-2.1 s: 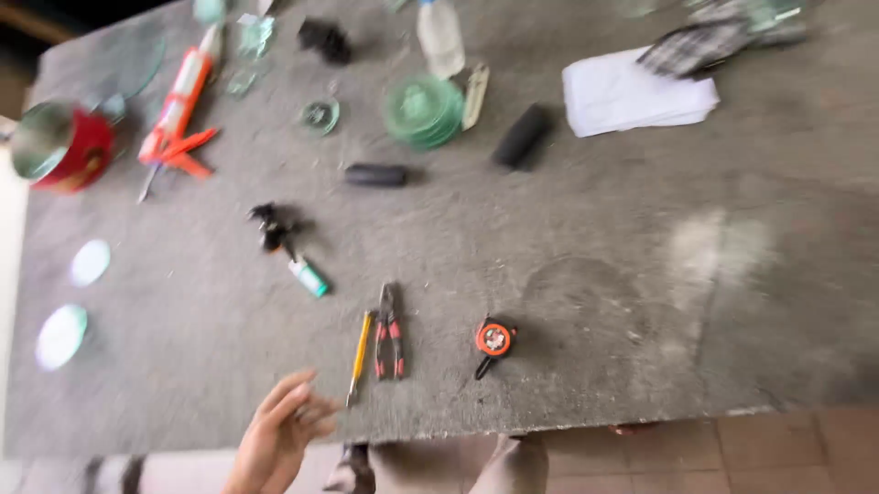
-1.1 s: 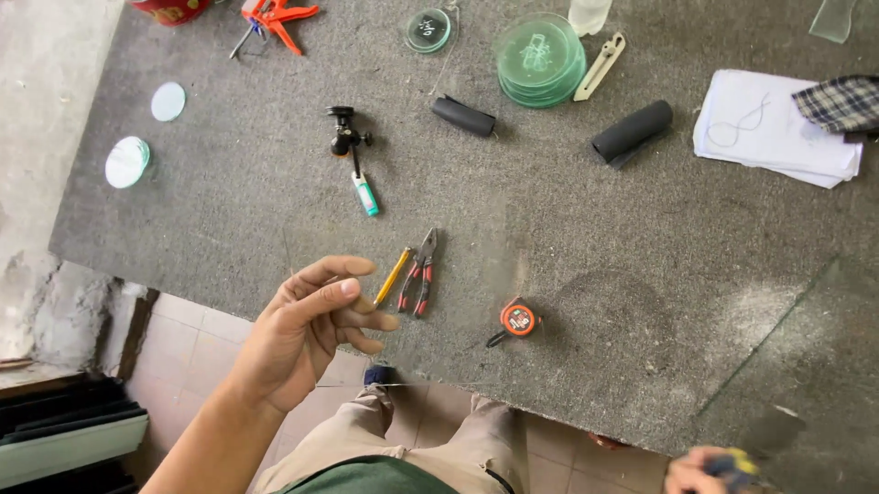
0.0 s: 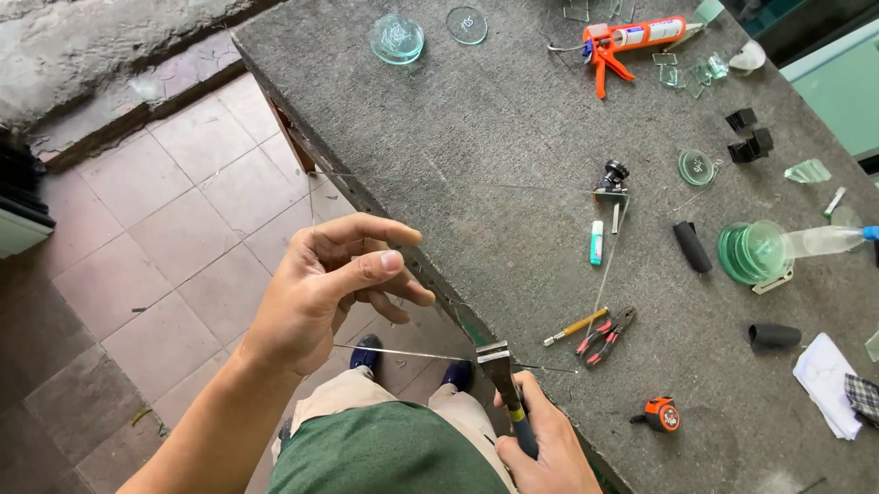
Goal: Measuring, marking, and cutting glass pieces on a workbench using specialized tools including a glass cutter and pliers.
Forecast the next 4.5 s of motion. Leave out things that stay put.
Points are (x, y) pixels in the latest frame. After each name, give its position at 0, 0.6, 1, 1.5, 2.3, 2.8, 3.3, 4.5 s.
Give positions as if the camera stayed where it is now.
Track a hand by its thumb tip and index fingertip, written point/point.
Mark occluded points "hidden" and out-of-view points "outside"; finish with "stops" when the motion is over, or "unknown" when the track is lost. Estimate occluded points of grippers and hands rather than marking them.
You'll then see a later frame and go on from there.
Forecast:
clear rectangular glass sheet: (474, 274) (440, 309) (437, 306) (414, 313) (459, 304) (478, 269) (430, 245) (431, 242)
pliers with blue and yellow handles: (512, 405) (465, 424) (473, 420) (458, 424) (463, 393) (416, 338) (370, 308) (348, 318)
left hand: (401, 260)/(418, 242) (388, 284)/(407, 272) (386, 286)/(405, 275) (364, 289)/(389, 278) (450, 256)/(454, 242) (485, 252)/(498, 226) (479, 250)/(501, 233) (478, 254)/(499, 237)
right hand: (510, 444)/(502, 412) (465, 462)/(451, 424) (456, 462)/(476, 400) (446, 465)/(449, 443) (442, 424)/(450, 416) (392, 356)/(402, 361) (347, 315)/(353, 313) (331, 321)/(337, 315)

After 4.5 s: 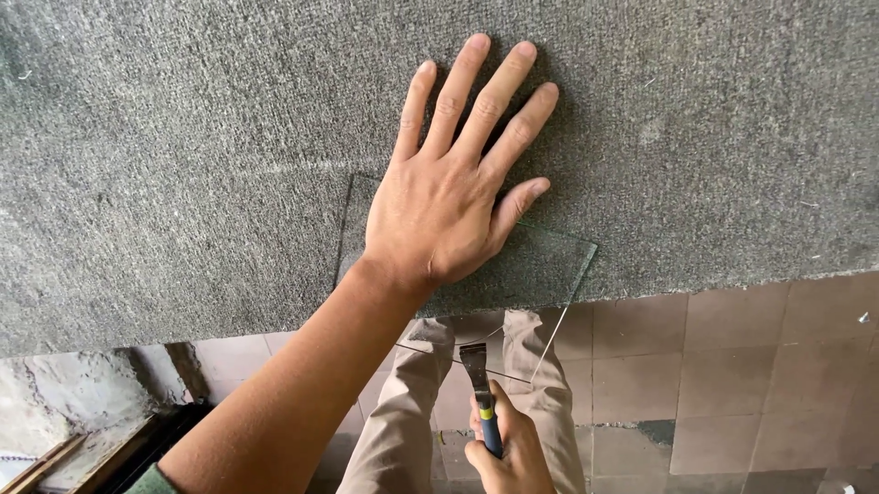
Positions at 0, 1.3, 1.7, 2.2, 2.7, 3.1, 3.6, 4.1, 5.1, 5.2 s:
clear rectangular glass sheet: (456, 274) (445, 286) (424, 282) (422, 280) (408, 294) (404, 297) (398, 302) (372, 280) stops
pliers with blue and yellow handles: (485, 405) (520, 394) (504, 397) (532, 382) (499, 415) (554, 364) (521, 379) (407, 398) (490, 379) (487, 383)
left hand: (554, 181)/(557, 86) (543, 197)/(546, 94) (421, 171)/(359, 85) (422, 175)/(361, 88) (477, 211)/(461, 102) (480, 215)/(464, 105) (483, 232)/(483, 117) (393, 181)/(342, 91) (395, 185)/(349, 98) (395, 184)/(350, 96)
right hand: (475, 443)/(471, 422) (525, 438)/(523, 426) (511, 461)/(496, 423) (543, 422)/(545, 419) (512, 473)/(491, 429) (588, 396)/(545, 345) (545, 414)/(511, 396) (416, 444)/(411, 422) (498, 418)/(488, 408) (496, 425)/(480, 405)

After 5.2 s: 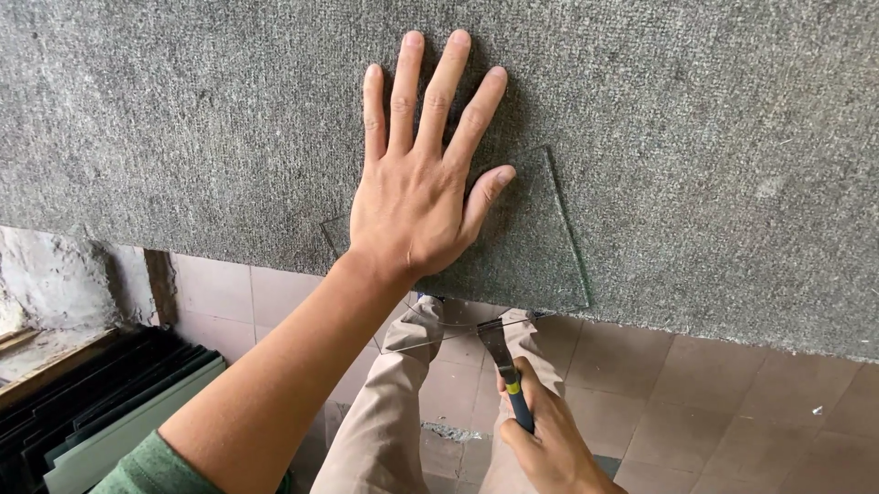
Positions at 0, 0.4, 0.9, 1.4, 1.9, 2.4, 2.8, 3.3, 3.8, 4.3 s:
clear rectangular glass sheet: (463, 255) (463, 255) (463, 255) (463, 255) (466, 260) (444, 259) (444, 259) (442, 244) (429, 241) (428, 241)
pliers with blue and yellow handles: (510, 380) (500, 382) (499, 380) (540, 366) (503, 381) (532, 379) (520, 373) (484, 383) (458, 378) (479, 370)
left hand: (517, 168)/(502, 71) (517, 168)/(502, 71) (517, 166)/(502, 73) (514, 167)/(500, 71) (502, 221)/(475, 112) (381, 323)/(450, 219) (363, 313)/(438, 195) (356, 310)/(448, 186) (436, 220)/(380, 116) (431, 218)/(381, 119)
right hand: (510, 421)/(498, 399) (501, 421)/(493, 403) (503, 420)/(496, 404) (546, 404)/(547, 401) (491, 423)/(490, 413) (533, 433)/(509, 375) (535, 413)/(506, 371) (478, 421)/(477, 410) (453, 429)/(447, 395) (479, 410)/(483, 405)

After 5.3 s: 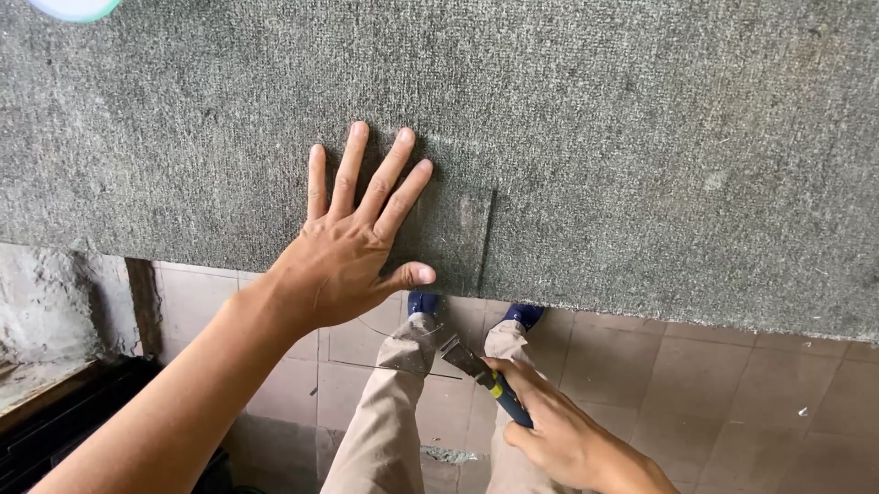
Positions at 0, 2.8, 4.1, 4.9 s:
clear rectangular glass sheet: (409, 279) (493, 116) (484, 118) (506, 181)
pliers with blue and yellow handles: (492, 383) hidden (748, 165) (748, 165)
glass cutter with amber handle: hidden hidden outside (735, 40)
left hand: (442, 280)/(428, 162) (294, 200)/(299, 224) (522, 219)/(411, 130) (415, 244)/(427, 236)
right hand: (511, 421)/(482, 356) (369, 175)/(345, 169) outside (695, 21)/(679, 45)

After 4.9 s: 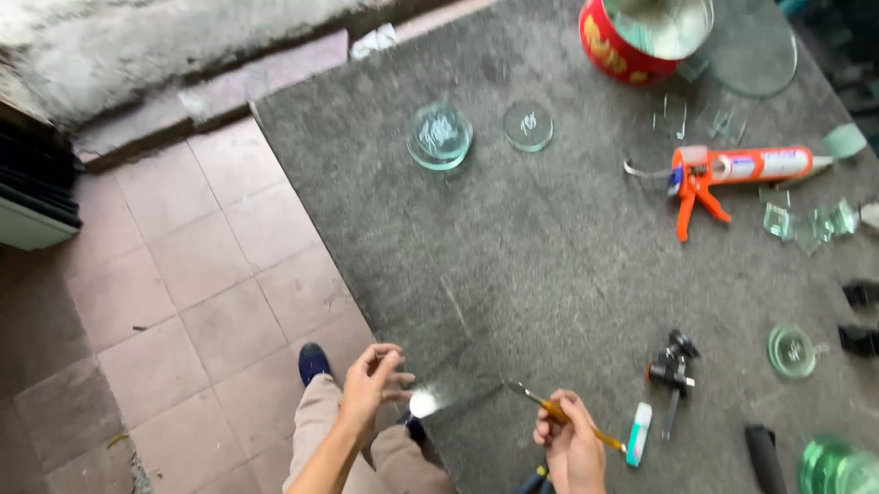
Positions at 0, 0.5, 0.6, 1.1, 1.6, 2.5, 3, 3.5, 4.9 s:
clear rectangular glass sheet: (446, 368) (432, 297) (431, 292) (411, 300) (410, 298) (409, 301) (408, 301) (417, 298) (417, 295)
glass cutter with amber handle: (566, 417) (560, 379) (545, 371) (532, 353) (508, 335) (459, 329) (450, 333) (460, 358) (416, 363)
left hand: (396, 352)/(401, 353) (380, 282)/(384, 278) (378, 278)/(381, 275) (352, 298)/(352, 296) (345, 294)/(348, 292) (353, 298)/(344, 301) (354, 297)/(344, 302) (354, 306)/(356, 307) (368, 314)/(365, 319)
right hand: (564, 397)/(554, 399) (541, 365)/(534, 358) (523, 353)/(517, 351) (511, 336)/(508, 332) (475, 324)/(485, 324) (436, 311)/(438, 311) (426, 312)/(431, 319) (435, 348)/(440, 338) (399, 346)/(401, 346)

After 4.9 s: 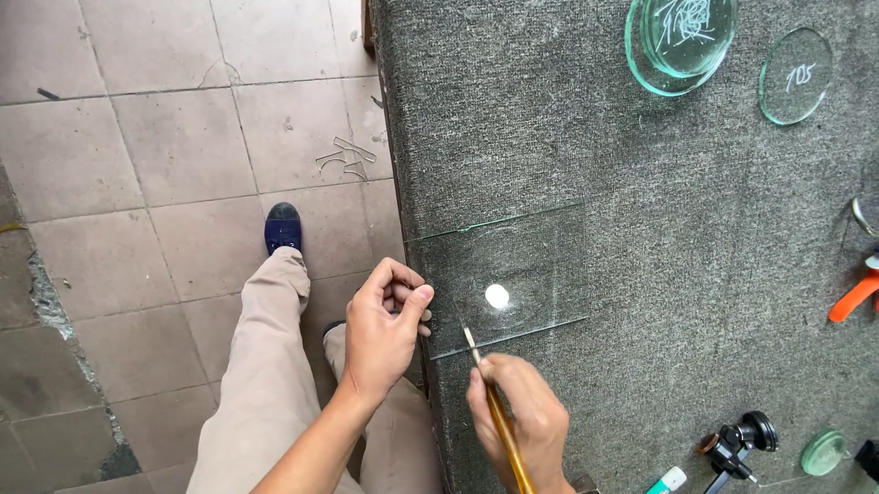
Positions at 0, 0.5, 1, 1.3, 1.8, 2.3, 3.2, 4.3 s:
clear rectangular glass sheet: (501, 279) (495, 294) (579, 373) (627, 440) (509, 367) (508, 351) (502, 343) (467, 322)
pliers with blue and yellow handles: outside outside outside outside outside (353, 438) (381, 406) (328, 473)
glass cutter with amber handle: (497, 416) (591, 397) (613, 433) stops
left hand: (428, 287)/(423, 294) (458, 290)/(445, 287) (520, 361)/(510, 338) (602, 406)/(595, 382) (542, 322)/(545, 325) (557, 335)/(584, 303) (542, 333)/(578, 295) (414, 373)/(404, 347)
right hand: (475, 373)/(476, 373) (571, 376)/(560, 409) (607, 459)/(594, 457) (471, 480)/(530, 490) outside (302, 453)/(333, 415) (320, 410)/(322, 421) outside/(302, 452)

